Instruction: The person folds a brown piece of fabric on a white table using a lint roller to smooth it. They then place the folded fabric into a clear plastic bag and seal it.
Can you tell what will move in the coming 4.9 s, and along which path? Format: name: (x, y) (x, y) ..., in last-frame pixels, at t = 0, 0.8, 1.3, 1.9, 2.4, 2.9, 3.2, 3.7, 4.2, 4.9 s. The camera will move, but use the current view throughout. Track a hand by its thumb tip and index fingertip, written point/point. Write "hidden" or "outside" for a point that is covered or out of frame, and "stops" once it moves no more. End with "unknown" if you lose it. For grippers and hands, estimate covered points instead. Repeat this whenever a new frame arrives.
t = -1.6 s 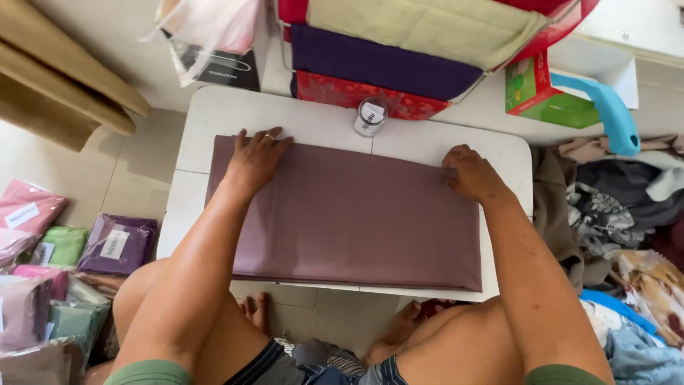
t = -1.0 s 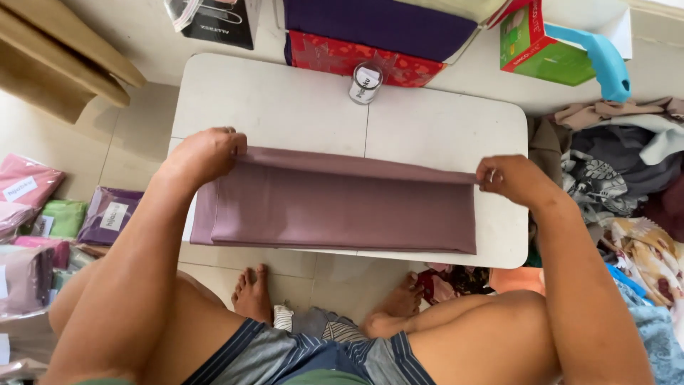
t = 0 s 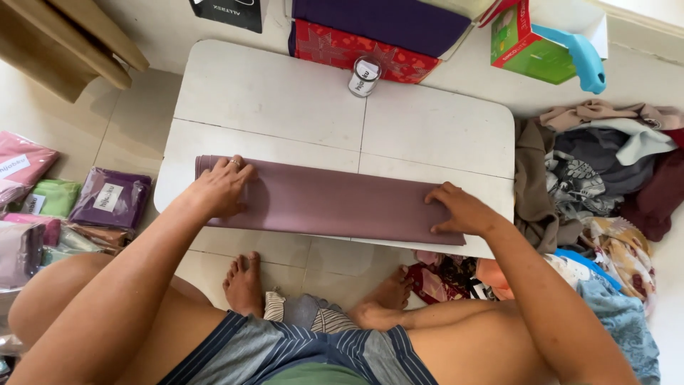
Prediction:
mauve-brown fabric: (331, 201) (326, 179) (337, 186) (337, 177) (334, 180) (336, 178) (335, 177) (335, 174) (336, 184) (318, 190)
blue-handled lint roller: (566, 43) (566, 43) (555, 49) (492, 196) (466, 188) (481, 192) (454, 184) (369, 165) (291, 156) (228, 145)
left hand: (244, 208)/(247, 175) (248, 170)/(251, 139) (262, 168)/(267, 143) (260, 180)/(265, 157) (255, 178)/(260, 161) (256, 179)/(260, 159) (257, 176)/(260, 156) (251, 178)/(247, 157) (234, 168)/(224, 150) (212, 145)/(205, 133)
right hand: (434, 233)/(430, 203) (555, 55)/(607, 28) (564, 93)/(588, 54) (520, 209)/(506, 189) (493, 200)/(478, 180) (512, 206)/(496, 184) (483, 196)/(468, 176) (395, 170)/(379, 156) (313, 159)/(300, 146) (254, 153)/(242, 135)

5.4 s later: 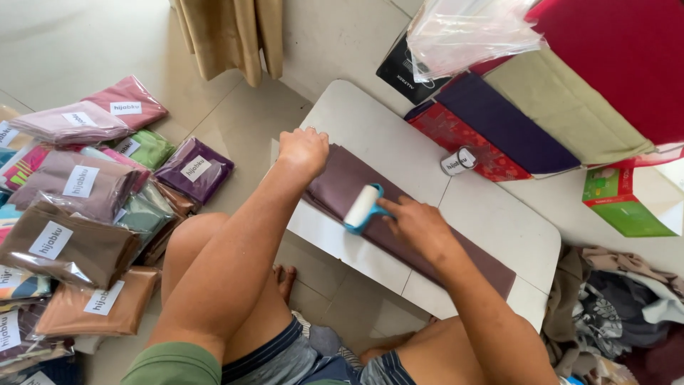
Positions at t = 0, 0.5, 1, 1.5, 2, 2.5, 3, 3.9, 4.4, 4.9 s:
mauve-brown fabric: (393, 235) (419, 230) (409, 228) (407, 230) (405, 231) (400, 232) (407, 226) (425, 235) (380, 207) (427, 233)
blue-handled lint roller: (369, 209) (342, 195) (473, 282) (514, 316) (506, 289) (506, 278) (508, 311) (339, 204) (405, 226) (345, 163)
left hand: (315, 151)/(314, 146) (329, 176)/(330, 175) (323, 205)/(328, 193) (335, 196)/(330, 198) (341, 196)/(341, 192) (335, 200)/(339, 193) (332, 205)/(334, 203) (335, 182)/(338, 163) (324, 170)/(327, 162) (322, 170)/(325, 171)
right hand: (388, 219)/(379, 202) (369, 219)/(362, 196) (517, 310)/(509, 293) (567, 353)/(550, 324) (545, 315)/(552, 315) (545, 301)/(550, 299) (555, 328)/(551, 321) (357, 219)/(352, 199) (428, 239)/(421, 221) (363, 182)/(360, 163)

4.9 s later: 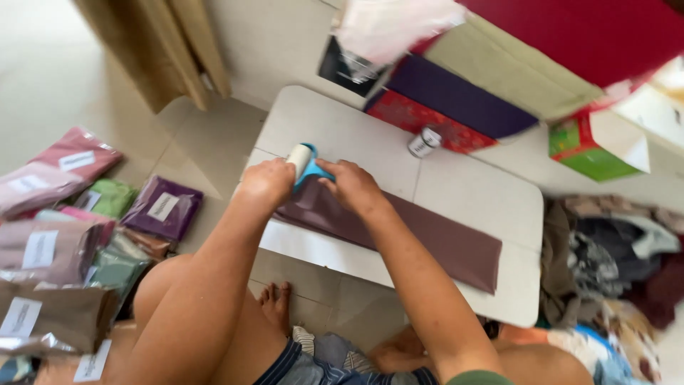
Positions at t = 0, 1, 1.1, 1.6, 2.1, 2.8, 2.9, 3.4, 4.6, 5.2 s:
mauve-brown fabric: (395, 219) (375, 218) (375, 217) (365, 220) (401, 230) (390, 228) (388, 231) (434, 187) (394, 221) (368, 221)
blue-handled lint roller: (306, 166) (488, 248) (472, 251) (544, 217) (583, 163) (613, 157) stops
left hand: (279, 179)/(283, 179) (309, 201)/(318, 184) (313, 209)/(322, 182) (290, 200)/(309, 183) (305, 179)/(319, 160) (313, 188)/(319, 173) (307, 192)/(312, 176) (325, 162)/(329, 157) (300, 200)/(304, 176) (305, 204)/(307, 184)
right hand: (322, 182)/(315, 164) (525, 273)/(519, 249) (517, 274)/(506, 253) (598, 256)/(599, 234) (613, 177)/(661, 169) (483, 256)/(482, 237) (488, 260)/(486, 245) (536, 251)/(538, 242) (497, 249)/(499, 232) (647, 185)/(676, 173)

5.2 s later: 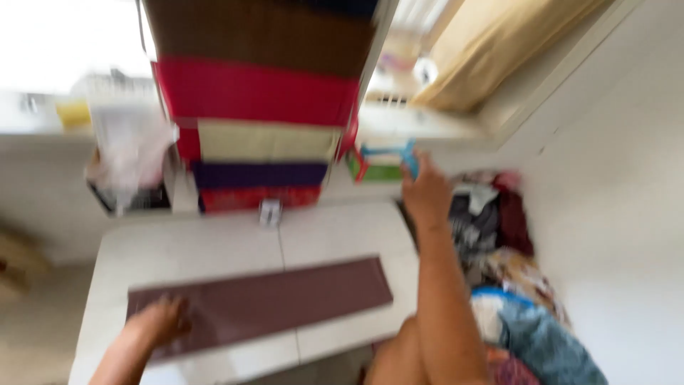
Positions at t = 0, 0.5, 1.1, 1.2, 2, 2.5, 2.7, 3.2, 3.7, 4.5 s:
mauve-brown fabric: (264, 303) (261, 296) (262, 293) (262, 297) (264, 298) (259, 297) (241, 303) (259, 302) (254, 290) (277, 287)
blue-handled lint roller: (391, 155) (333, 274) (392, 265) (392, 270) (387, 258) (322, 287) (285, 297) (171, 313) (295, 276) (310, 282)
left hand: (186, 327)/(182, 305) (189, 327)/(185, 299) (188, 323)/(180, 296) (188, 323)/(178, 298) (176, 324)/(167, 308) (163, 321)/(165, 304) (155, 308)/(158, 291) (136, 296)/(141, 287) (177, 304)/(180, 303) (153, 309)/(167, 300)
right hand: (402, 170)/(413, 154) (365, 274)/(351, 262) (410, 269)/(406, 257) (409, 271)/(405, 257) (408, 269)/(402, 255) (337, 290)/(324, 276) (291, 301)/(281, 289) (155, 326)/(148, 310) (300, 278)/(291, 267) (330, 284)/(321, 272)

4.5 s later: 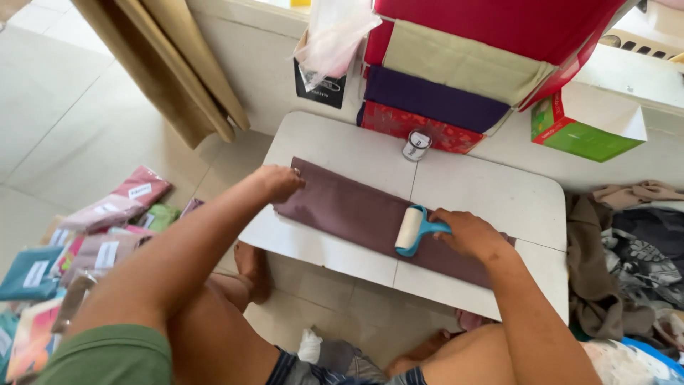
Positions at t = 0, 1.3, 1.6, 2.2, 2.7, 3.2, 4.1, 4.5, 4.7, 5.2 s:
mauve-brown fabric: (385, 219) (360, 231) (390, 228) (376, 228) (373, 223) (376, 220) (393, 230) (406, 227) (383, 227) (373, 222)
blue-handled lint roller: (417, 229) (315, 194) (305, 184) (481, 256) (487, 263) (483, 263) (319, 213) (332, 191) (364, 202) (525, 256)
left hand: (288, 189)/(299, 187) (270, 175)/(279, 163) (276, 171)/(287, 164) (293, 212)/(303, 189) (296, 215)/(309, 198) (289, 205)/(300, 188) (277, 185)/(289, 177) (287, 194)/(295, 189) (291, 205)/(301, 191) (289, 194)/(302, 187)
right hand: (437, 238)/(433, 223) (313, 190)/(305, 182) (314, 186)/(305, 173) (504, 261)/(492, 246) (521, 275)/(504, 253) (509, 278)/(495, 256) (329, 220)/(318, 204) (349, 205)/(338, 187) (387, 210)/(374, 194) (547, 274)/(543, 254)

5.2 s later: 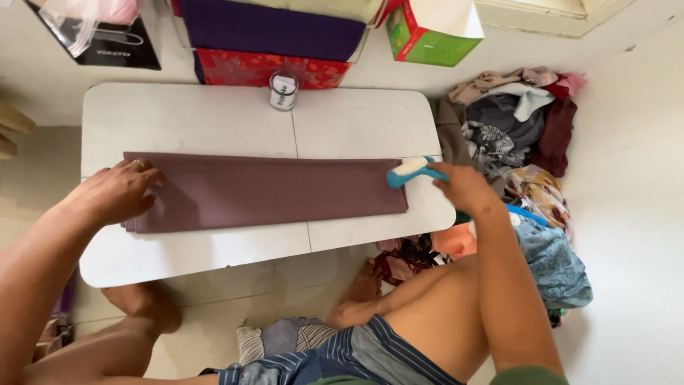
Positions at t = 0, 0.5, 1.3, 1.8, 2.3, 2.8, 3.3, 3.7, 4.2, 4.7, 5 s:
mauve-brown fabric: (267, 191) (263, 193) (255, 200) (256, 199) (273, 191) (288, 197) (297, 200) (307, 196) (301, 194) (353, 202) (298, 219)
blue-handled lint roller: (414, 171) (390, 180) (447, 20) (433, 33) (454, 41) stops
left hand: (146, 199)/(161, 182) (147, 208)/(158, 192) (139, 212)/(148, 175) (141, 216)/(149, 174) (144, 206)/(151, 171) (173, 252)/(163, 212) (275, 199)/(271, 186) (305, 208)/(300, 187) (333, 196)/(327, 173) (367, 198)/(348, 172) (266, 173)/(302, 167)
right hand: (437, 186)/(430, 169) (409, 191)/(409, 183) (475, 62)/(477, 34) (460, 42)/(465, 29) (389, 158)/(422, 152) (382, 176)/(392, 176) (398, 180)/(405, 170) (406, 181)/(410, 174) (405, 178)/(410, 177) (451, 152)/(452, 149) (320, 168)/(322, 147)

